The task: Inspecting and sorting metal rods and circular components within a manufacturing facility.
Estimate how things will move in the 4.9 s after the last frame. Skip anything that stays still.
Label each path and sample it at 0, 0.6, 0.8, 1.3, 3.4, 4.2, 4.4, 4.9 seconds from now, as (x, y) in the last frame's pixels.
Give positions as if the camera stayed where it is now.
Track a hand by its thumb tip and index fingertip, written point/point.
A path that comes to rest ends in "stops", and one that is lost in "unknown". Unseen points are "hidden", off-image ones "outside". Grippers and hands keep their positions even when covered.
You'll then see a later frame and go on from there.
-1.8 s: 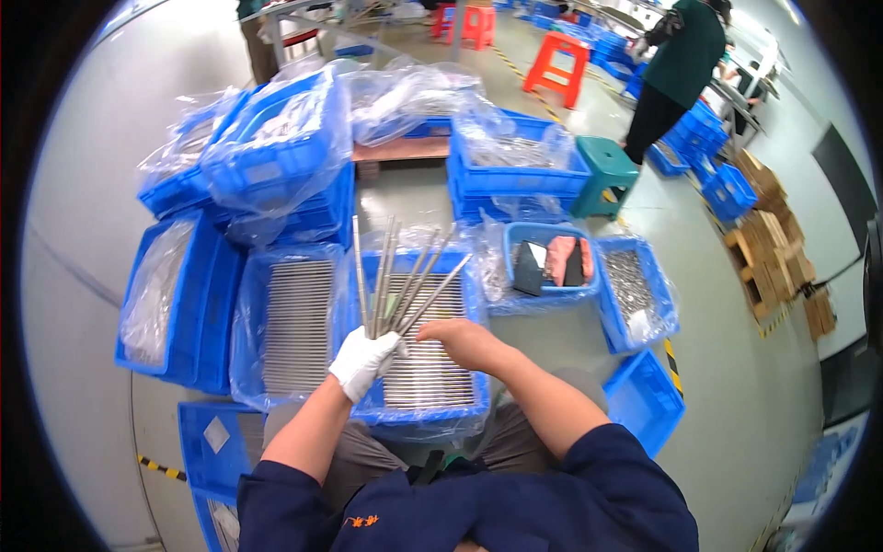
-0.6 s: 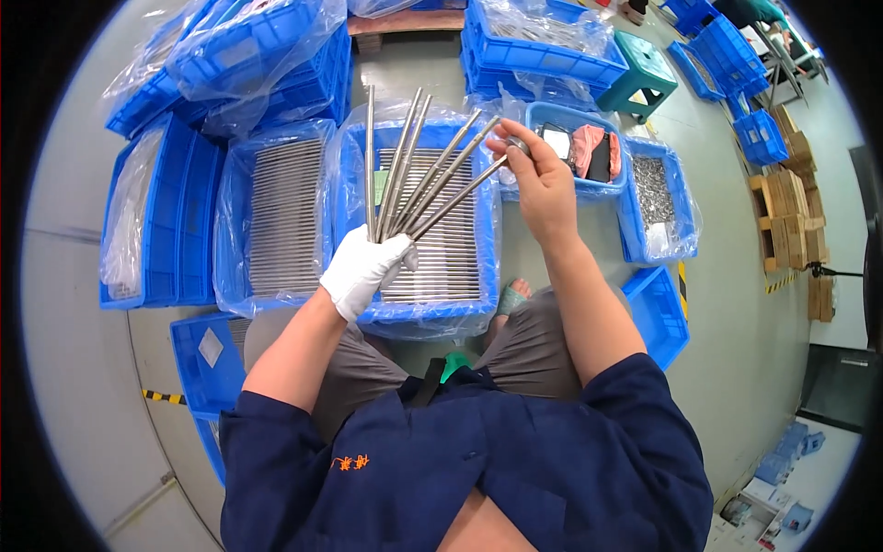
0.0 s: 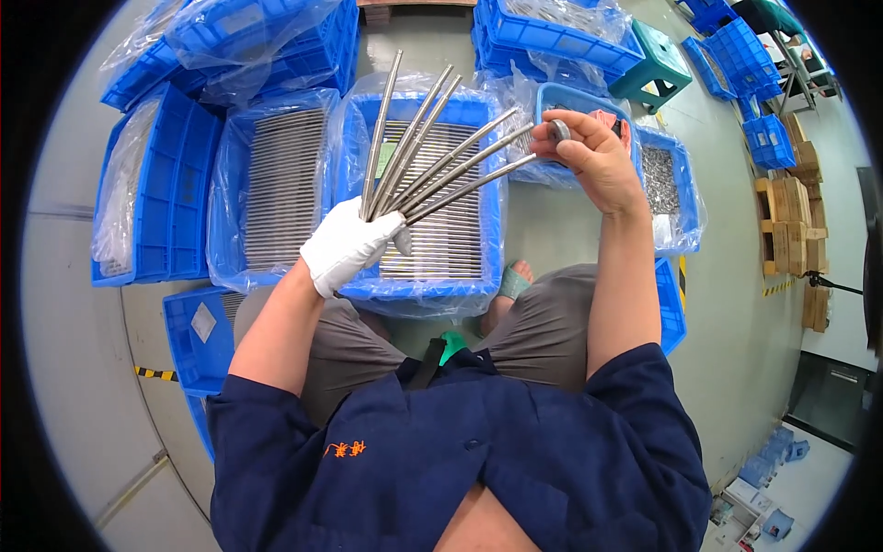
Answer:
bunch of steel rods: (425, 163) (431, 166) (436, 170) (437, 172) (468, 222) (486, 267) (481, 255) (419, 193)
metal ring gauge: (560, 132) (546, 152) (537, 142) (535, 149) (518, 172) (517, 178) (556, 147) hidden
left hand: (404, 220)/(402, 233) (407, 213)/(401, 226) (407, 223)/(405, 223) (409, 217)/(412, 214) (433, 255)/(418, 273) (449, 295)/(447, 298) (445, 287)/(440, 279) (378, 197)/(383, 191)
right hand: (553, 141)/(539, 112) (533, 165)/(520, 134) (539, 152)/(522, 132) (525, 152)/(516, 136) (516, 193)/(500, 161) (521, 199)/(502, 167) (548, 162)/(535, 131) (616, 108)/(597, 96)

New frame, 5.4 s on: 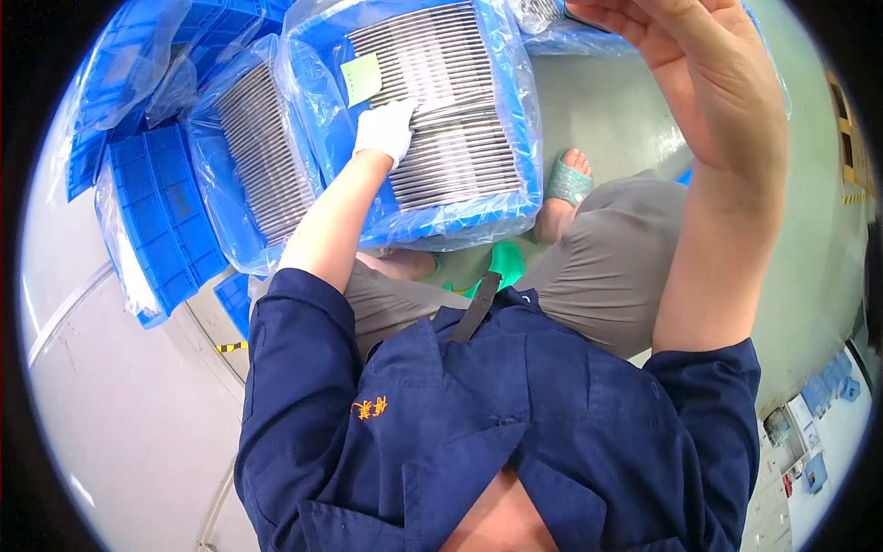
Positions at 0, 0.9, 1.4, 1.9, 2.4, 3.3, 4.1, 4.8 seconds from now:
left hand: (409, 125)/(415, 102) (410, 101)/(390, 91) (391, 119)/(369, 109) (492, 183)/(485, 182) (496, 181)/(489, 179) (399, 122)/(374, 108) (406, 124)/(378, 111) (376, 87)/(371, 82)

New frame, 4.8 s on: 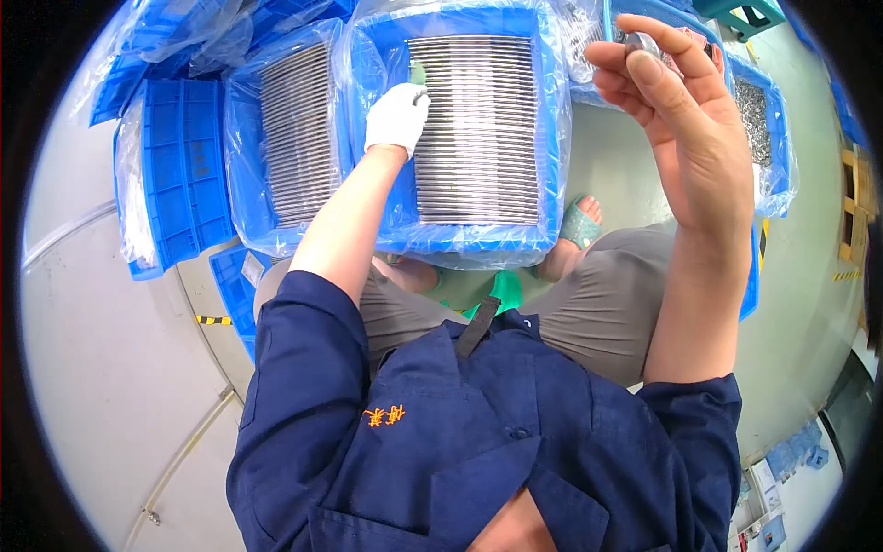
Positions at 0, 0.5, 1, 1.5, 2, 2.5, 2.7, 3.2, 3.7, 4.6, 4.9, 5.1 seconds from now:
metal ring gauge: (642, 48) (652, 49) (632, 51) (611, 55) (591, 59) (565, 63) (561, 65) (584, 64) (532, 79) (517, 88) (522, 90) (526, 93)
green paper slip: (417, 75) (384, 78) (394, 154) (396, 174) (396, 194) stops
left hand: (425, 98)/(420, 91) (368, 89)/(375, 62) (402, 182)/(399, 183) (426, 217)/(418, 207) (409, 172)/(399, 164) (398, 145)/(397, 135) (403, 147)/(403, 134) (226, 151)/(224, 142) (274, 139)/(280, 104) (290, 122)/(299, 86) (289, 127)/(298, 91) (293, 130)/(299, 106)
right hand: (645, 55)/(618, 20) (644, 53)/(625, 20) (632, 63)/(613, 23) (626, 69)/(608, 27) (573, 76)/(568, 44) (551, 81)/(549, 49) (546, 79)/(548, 51) (574, 84)/(565, 55) (524, 94)/(520, 71) (511, 104)/(508, 79) (514, 106)/(512, 80) (515, 108)/(515, 83)

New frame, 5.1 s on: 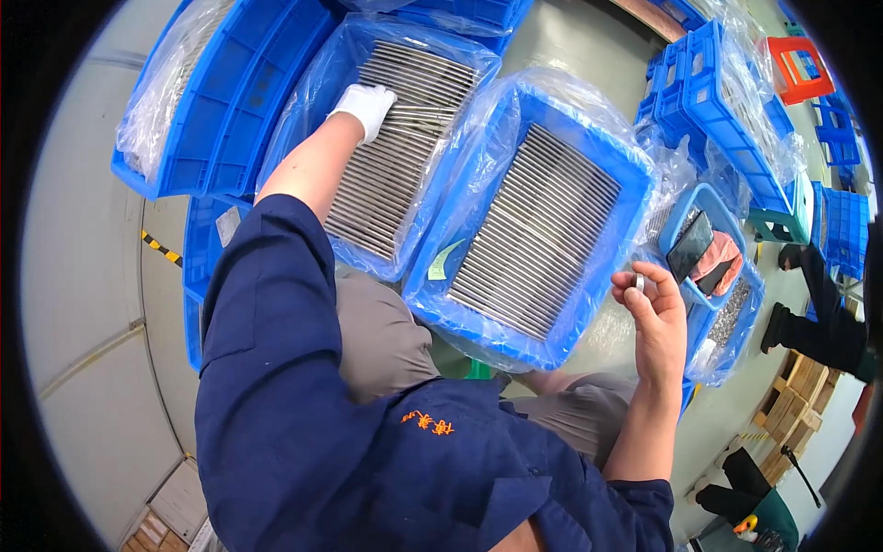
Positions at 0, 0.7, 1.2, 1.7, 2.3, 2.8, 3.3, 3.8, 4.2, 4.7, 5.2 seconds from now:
metal ring gauge: (639, 283) (637, 292) hidden hidden hidden hidden hidden (700, 286) (703, 300) (691, 310) (725, 329)
bunch of steel rods: (411, 112) (391, 134) (416, 138) (520, 406) (547, 405) (616, 264) (583, 223) (596, 259) (596, 265) (597, 265) (608, 296)
left hand: (368, 123)/(387, 102) (366, 135)/(366, 136) (423, 193)/(416, 184) (525, 447)/(529, 428) (529, 453)/(536, 445) (584, 315)/(584, 313) (556, 297)/(557, 292) (559, 325)/(560, 318) (560, 333)/(561, 324) (557, 333)/(564, 314) (562, 343)/(550, 344)
right hand: (627, 291)/(633, 266) (626, 301)/(631, 273) (576, 297)/(582, 286) (527, 359)/(513, 348) (560, 357)/(548, 362) (653, 289)/(649, 253) (611, 292)/(602, 262) (704, 290)/(705, 253) (699, 299)/(710, 269) (678, 320)/(697, 279) (723, 345)/(727, 297)

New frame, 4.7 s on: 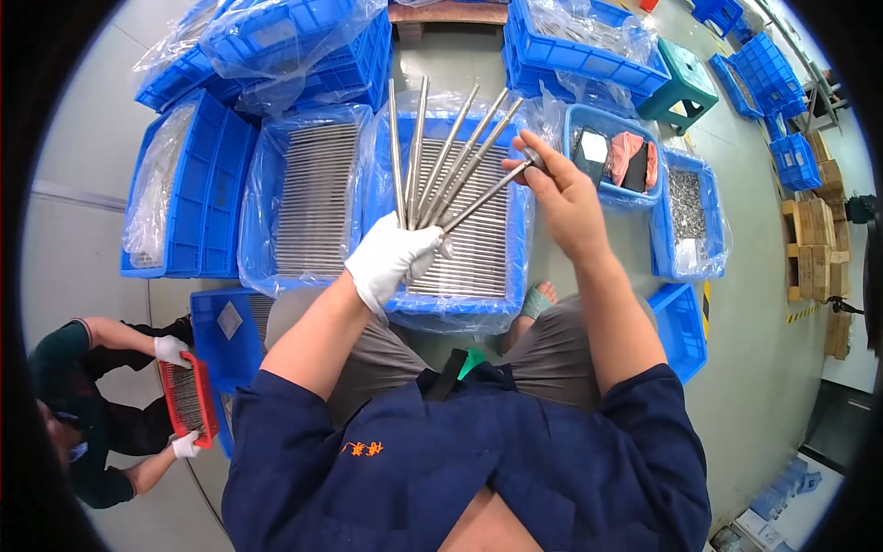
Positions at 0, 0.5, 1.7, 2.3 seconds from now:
metal ring gauge: (534, 159) (573, 150) (547, 128) (528, 159)
bunch of steel rods: (440, 172) (455, 185) (435, 174) (444, 177)
left hand: (439, 231)/(447, 223) (442, 232)/(443, 245) (437, 213)/(439, 241) (427, 217)/(430, 231)
right hand: (527, 171)/(521, 137) (577, 160)/(558, 131) (541, 140)/(532, 119) (528, 174)/(515, 147)

